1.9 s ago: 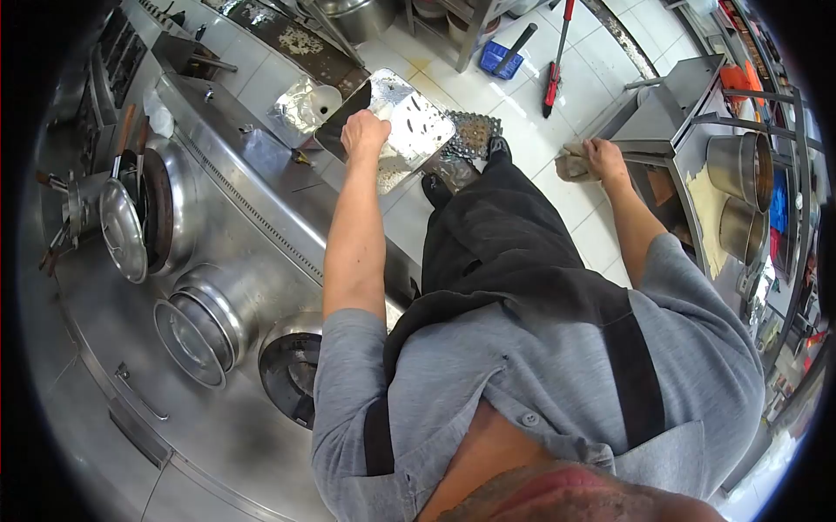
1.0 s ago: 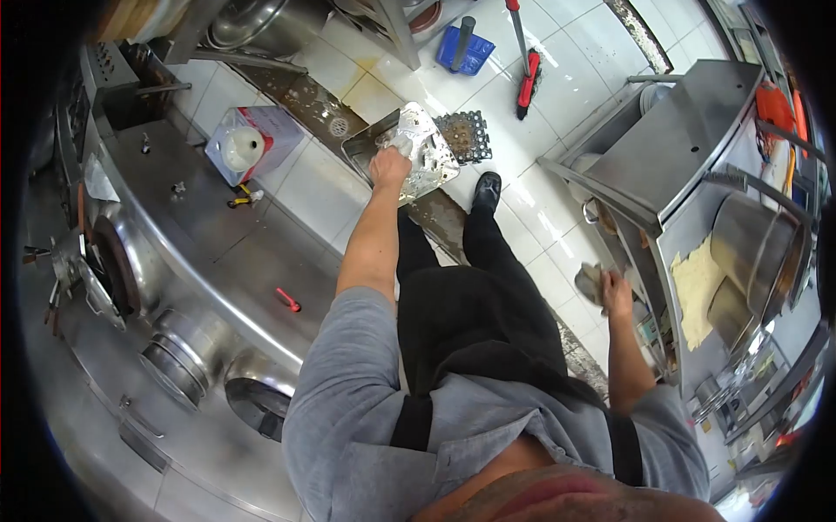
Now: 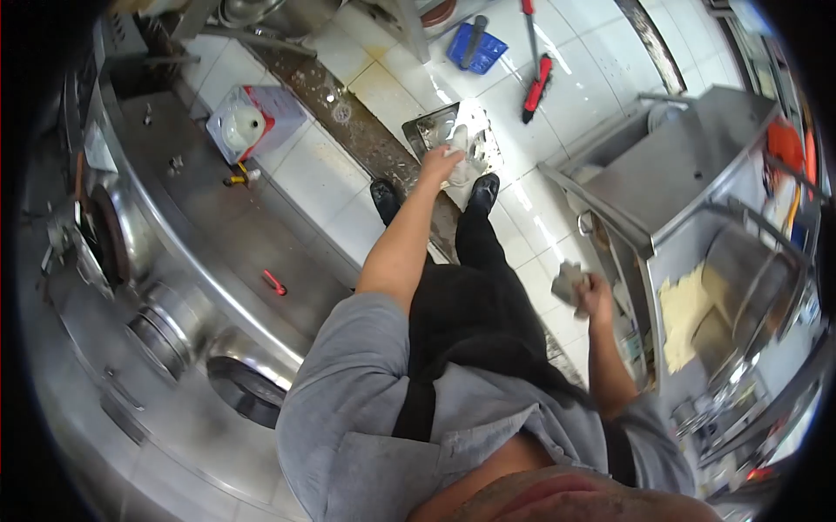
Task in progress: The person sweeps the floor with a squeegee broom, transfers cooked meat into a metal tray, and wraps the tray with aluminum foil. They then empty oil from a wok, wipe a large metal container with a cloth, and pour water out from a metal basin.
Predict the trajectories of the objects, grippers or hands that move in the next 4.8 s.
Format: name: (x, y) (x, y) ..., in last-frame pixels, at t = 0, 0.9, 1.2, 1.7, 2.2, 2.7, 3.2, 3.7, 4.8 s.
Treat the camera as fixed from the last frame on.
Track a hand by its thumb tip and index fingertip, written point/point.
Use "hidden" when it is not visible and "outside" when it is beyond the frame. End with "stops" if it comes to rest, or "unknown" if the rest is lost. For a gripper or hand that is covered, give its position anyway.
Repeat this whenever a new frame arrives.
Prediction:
white cloth: (457, 154) (470, 269) (222, 168) (493, 256) (731, 432) hidden hidden hidden hidden
brownish-grey rag: (570, 286) (618, 361) (386, 236) (445, 291) (725, 414) hidden hidden hidden hidden
left hand: (455, 153)/(456, 151) (472, 267)/(492, 216) (203, 161)/(212, 133) (445, 308)/(475, 261) (467, 207)/(471, 181) (414, 226)/(405, 215) (398, 281)/(395, 265) (346, 310)/(342, 296) (193, 418)/(195, 412)
right hand: (577, 283)/(582, 275) (556, 371)/(582, 365) (405, 180)/(378, 155) (482, 269)/(493, 232) (729, 449)/(733, 443) (783, 324)/(785, 322) (764, 398)/(758, 373) (465, 342)/(472, 310) (148, 351)/(150, 334)

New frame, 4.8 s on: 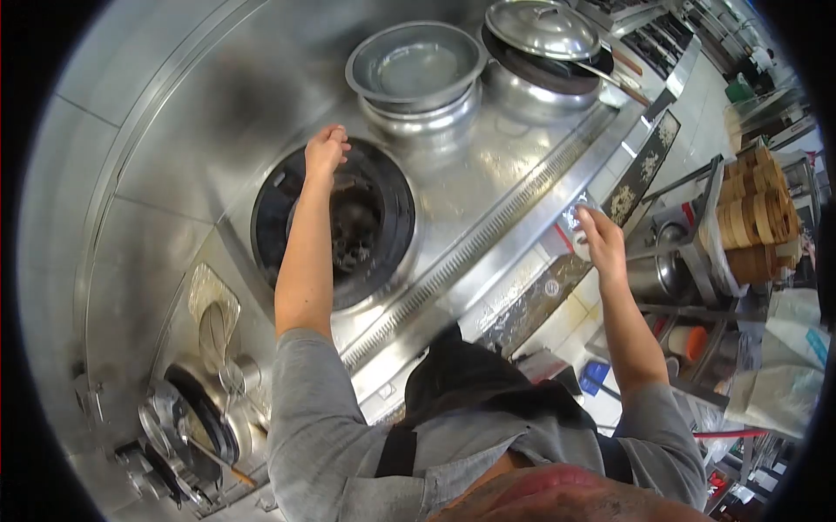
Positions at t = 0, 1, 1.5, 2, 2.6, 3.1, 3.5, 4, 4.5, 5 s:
round steel basin: (415, 68) (432, 92) (517, 261) (548, 404) (530, 447) (492, 458) (481, 431) (484, 432) (495, 438) (510, 432)
left hand: (341, 128)/(341, 127) (358, 96)/(352, 90) (406, 235)/(402, 226) (493, 375)/(499, 362) (504, 422)/(511, 414) (478, 434)/(480, 428) (461, 415)/(462, 410) (471, 413)/(471, 410) (495, 410)/(495, 406) (510, 405)/(510, 401)
right hand: (581, 214)/(580, 212) (499, 99)/(512, 100) (596, 312)/(598, 308) (566, 453)/(572, 447) (528, 485)/(530, 483) (491, 489)/(490, 489) (487, 458)/(484, 461) (487, 456)/(484, 461) (489, 462)/(489, 463) (504, 458)/(504, 459)

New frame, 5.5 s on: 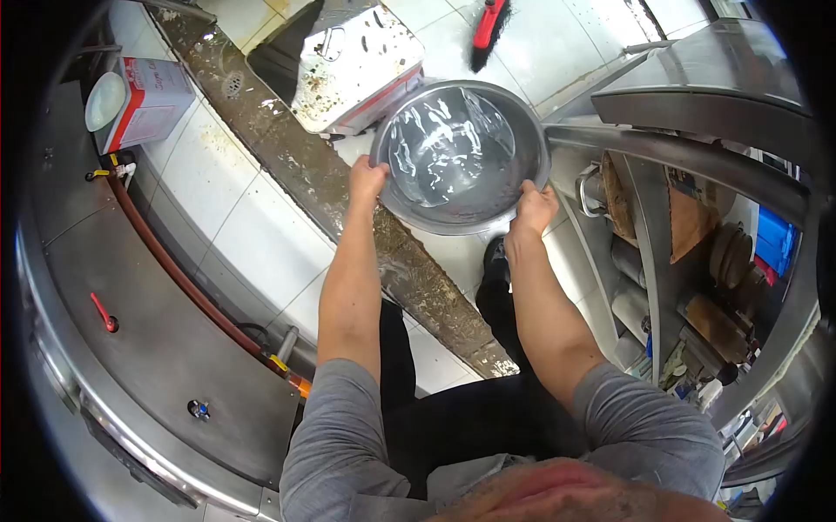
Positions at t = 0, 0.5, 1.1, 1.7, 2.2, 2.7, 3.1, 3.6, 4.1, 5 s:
round steel basin: (460, 157) (451, 200) (239, 367) hidden outside outside outside hidden hidden hidden
left hand: (383, 165)/(377, 160) (378, 236)/(368, 228) (173, 363)/(161, 338) (150, 192)/(168, 115) (322, 437)/(292, 408) (339, 426)/(308, 397) (350, 434)/(320, 408) (340, 441)/(313, 418) (268, 446)/(258, 412) unknown
right hand: (523, 184)/(526, 182) (548, 234)/(551, 226) (636, 428)/(637, 426) unknown

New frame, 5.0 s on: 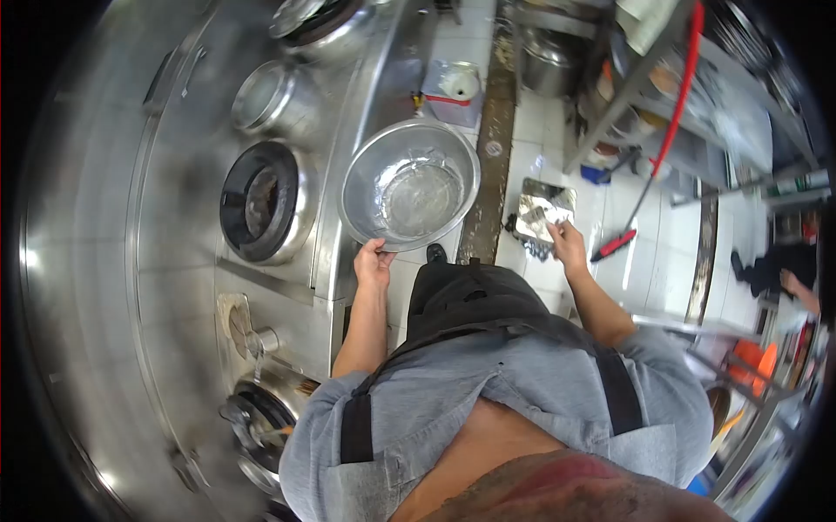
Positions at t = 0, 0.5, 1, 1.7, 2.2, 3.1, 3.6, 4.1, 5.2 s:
round steel basin: (410, 184) (292, 112) (240, 84) (252, 78) stops
red squeegee broom: (657, 166) (657, 166) (657, 166) (657, 166) (657, 166) (657, 166) (657, 166) (657, 166) (689, 206)
left hand: (380, 239)/(380, 237) (292, 158)/(292, 159) (238, 107)/(237, 108) (204, 91)/(194, 101) (194, 84)/(189, 93) outside outside (542, 47)/(596, 28) (389, 237)/(390, 229)
right hand: (549, 225)/(555, 233) (547, 214)/(554, 226) (551, 202)/(557, 213) (504, 204)/(514, 213) (486, 235)/(494, 245) outside (763, 318)/(793, 265) (721, 335)/(752, 298) (744, 139)/(740, 154)

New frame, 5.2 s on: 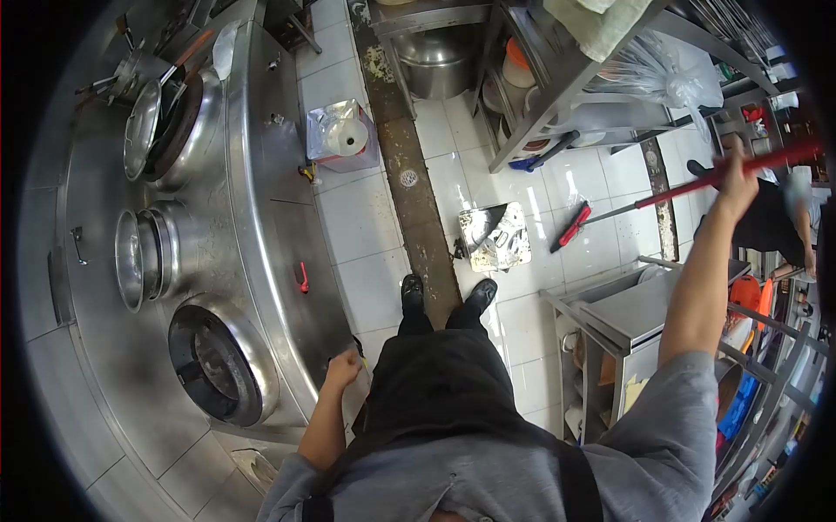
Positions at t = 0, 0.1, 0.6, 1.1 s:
red squeegee broom: (660, 197) (656, 224) (631, 327) (623, 346)
left hand: (358, 367)/(354, 356) (358, 350)/(355, 338) (336, 327)/(339, 313) (328, 313)/(333, 298)
right hand: (735, 140)/(728, 154) (775, 200)/(770, 218) (724, 432)/(692, 429) (681, 457)/(665, 448)

